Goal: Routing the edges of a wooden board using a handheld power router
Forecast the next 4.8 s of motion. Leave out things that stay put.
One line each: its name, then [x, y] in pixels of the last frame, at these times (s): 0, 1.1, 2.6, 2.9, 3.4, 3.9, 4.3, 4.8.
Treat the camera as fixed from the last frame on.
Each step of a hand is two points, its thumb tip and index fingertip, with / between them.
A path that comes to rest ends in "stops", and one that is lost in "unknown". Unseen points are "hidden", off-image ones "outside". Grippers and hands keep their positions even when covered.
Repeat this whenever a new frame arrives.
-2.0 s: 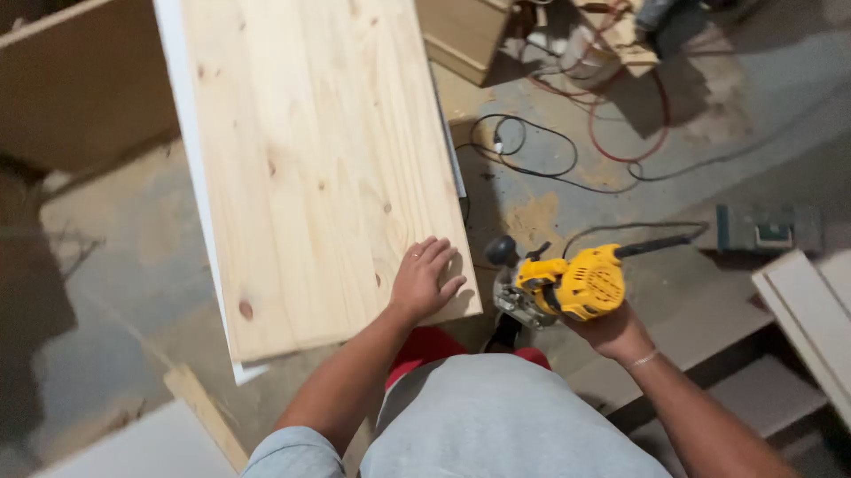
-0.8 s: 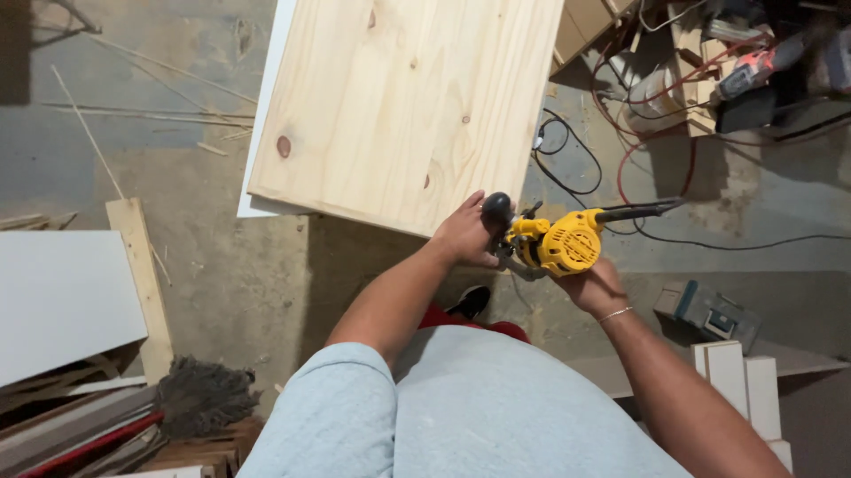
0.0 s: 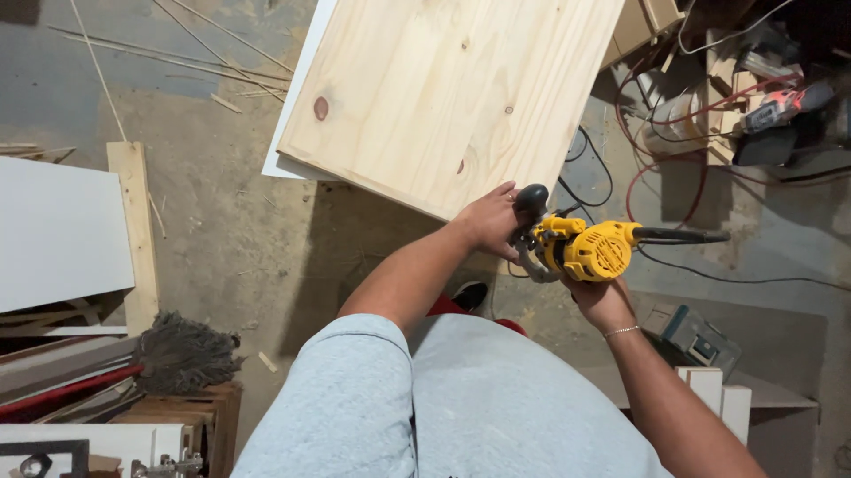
yellow handheld power router: [581, 248] [577, 249] [575, 250] [571, 250] [569, 246] [566, 242] [564, 237] [569, 225]
left hand: [516, 261]/[527, 221] [512, 258]/[524, 222] [494, 215]/[499, 149] [500, 203]/[492, 138] [498, 214]/[501, 154] [504, 252]/[538, 204] [507, 248]/[537, 198] [509, 236]/[535, 181]
right hand: [551, 274]/[562, 266] [546, 275]/[547, 269] [555, 260]/[543, 256] [563, 256]/[549, 252] [573, 249]/[555, 243] [577, 244]/[558, 236] [583, 239]/[563, 229] [591, 222]/[570, 211]

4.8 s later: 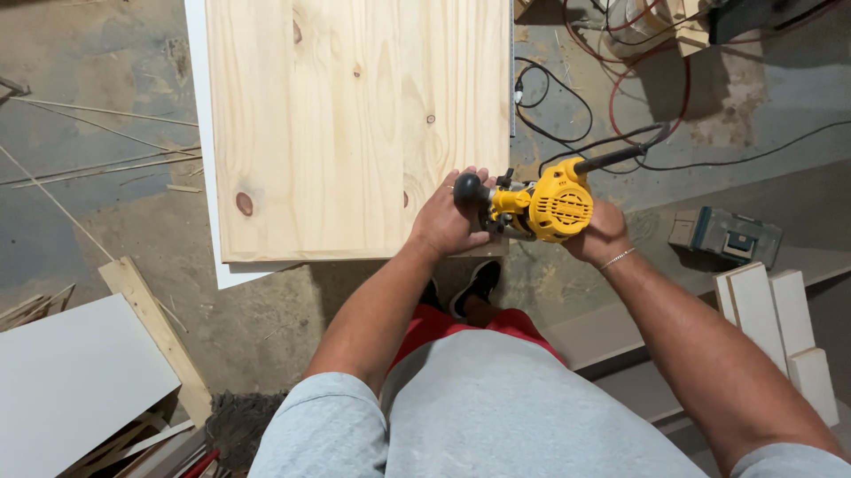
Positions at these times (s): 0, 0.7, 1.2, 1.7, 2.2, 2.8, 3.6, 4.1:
yellow handheld power router: [544, 207] [541, 189] [536, 177] [535, 161] [538, 135] [534, 99] [531, 43] [528, 10]
left hand: [488, 241]/[492, 177] [503, 227]/[479, 165] [495, 214]/[477, 170] stops
right hand: [565, 198]/[541, 192] [569, 177]/[545, 166] [566, 168]/[543, 154] [562, 151]/[539, 137] [564, 127]/[536, 121] [563, 93]/[536, 98] [554, 50]/[541, 61] [539, 28]/[539, 33]

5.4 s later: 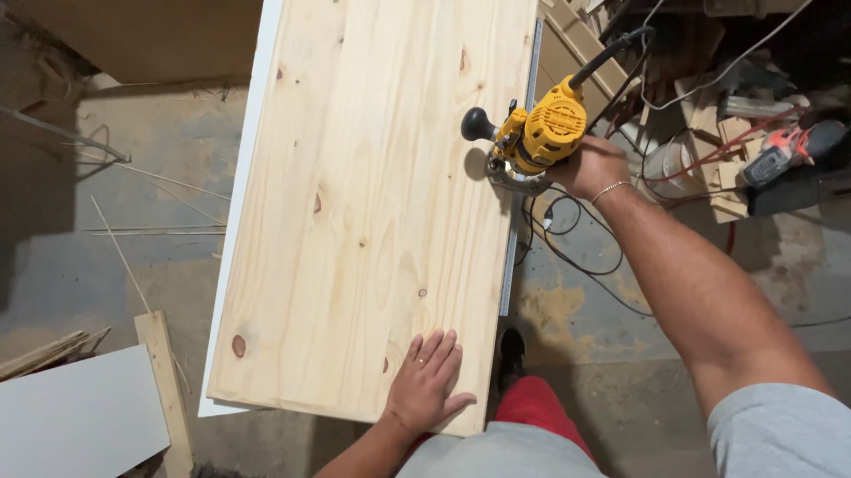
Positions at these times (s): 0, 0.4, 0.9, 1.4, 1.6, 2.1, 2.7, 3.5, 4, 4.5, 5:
yellow handheld power router: [543, 135] [542, 112] [545, 90] [552, 70] [552, 70] [560, 66] [561, 36] outside outside outside outside
left hand: [477, 399]/[459, 348] [481, 396]/[462, 348] [483, 398]/[462, 351] [481, 397]/[462, 348] [489, 352]/[465, 345] [532, 196]/[500, 150] [525, 201]/[498, 150] [523, 206]/[498, 153] [523, 204]/[497, 150] [521, 205]/[498, 150] [525, 200]/[499, 141]
right hand: [541, 171]/[557, 162] [548, 150]/[562, 136] [550, 126]/[562, 115] [553, 110]/[563, 94] [555, 109]/[562, 90] [552, 110]/[566, 94] [557, 77]/[580, 62] [564, 21]/[583, 5] outside outside outside

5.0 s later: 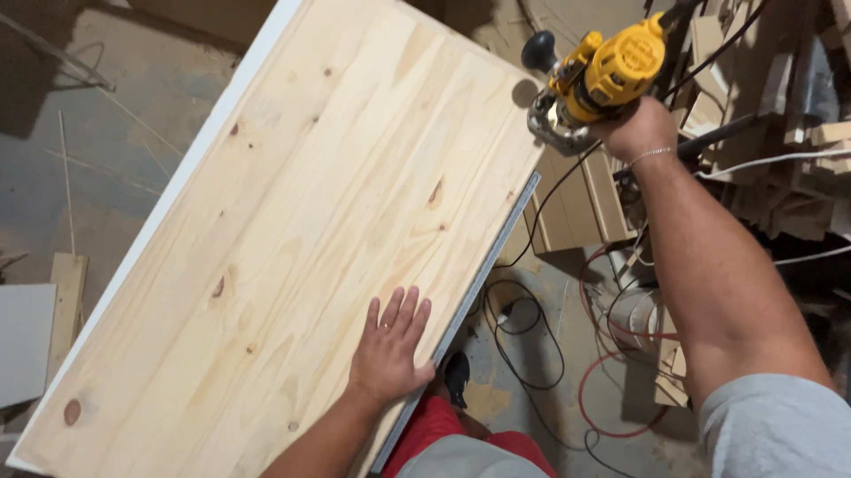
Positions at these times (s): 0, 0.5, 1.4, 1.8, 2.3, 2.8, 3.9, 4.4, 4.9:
yellow handheld power router: [608, 77] [607, 86] [616, 77] [620, 65] [623, 60] [625, 59] [605, 53] [606, 51] [608, 38]
left hand: [436, 364]/[427, 300] [513, 238]/[497, 186] [520, 213]/[512, 157] [524, 210]/[511, 152] [522, 211]/[511, 152] [521, 210]/[513, 152] [518, 216]/[511, 157] [514, 217]/[507, 157] [512, 210]/[516, 146]
right hand: [582, 132]/[608, 116] [585, 133]/[611, 125] [591, 126]/[616, 113] [594, 121]/[619, 101] [599, 118]/[619, 92] [605, 116]/[625, 99] [596, 107]/[620, 102] [597, 93]/[614, 94] [605, 81]/[615, 80]

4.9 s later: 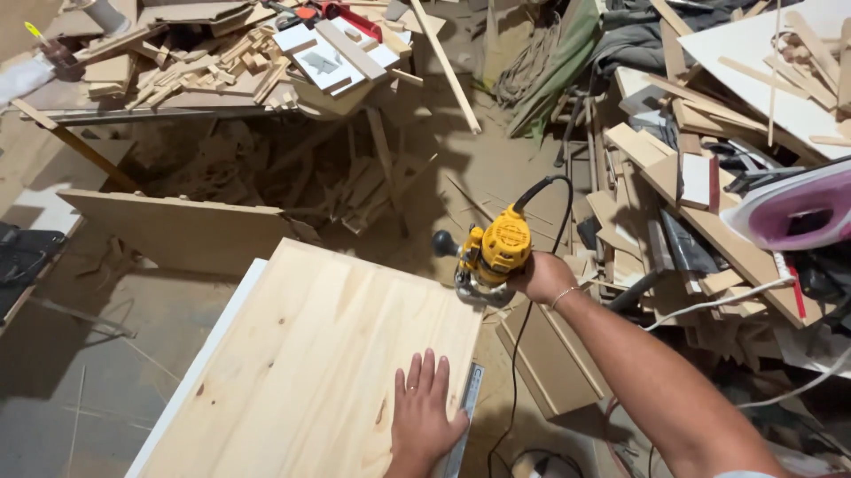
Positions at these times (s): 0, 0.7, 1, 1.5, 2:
left hand: [464, 412]/[444, 356] [470, 308]/[457, 279] [471, 305]/[463, 280] [475, 305]/[467, 280] [475, 305]/[465, 288]
right hand: [505, 284]/[515, 279] [505, 293]/[524, 285] [507, 295]/[525, 292] stops

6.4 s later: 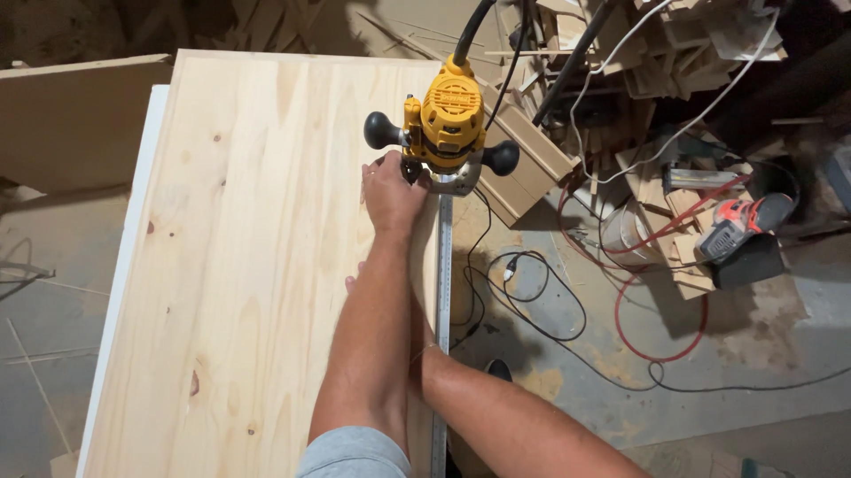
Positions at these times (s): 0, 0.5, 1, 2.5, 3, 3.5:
yellow handheld power router: [448, 122] [448, 122] [447, 142] [433, 238] [437, 264] [445, 271]
left hand: [428, 178]/[407, 172] [427, 182]/[406, 176] [428, 199]/[404, 192] [419, 288]/[396, 289] [418, 313]/[401, 310] [422, 320]/[404, 315]

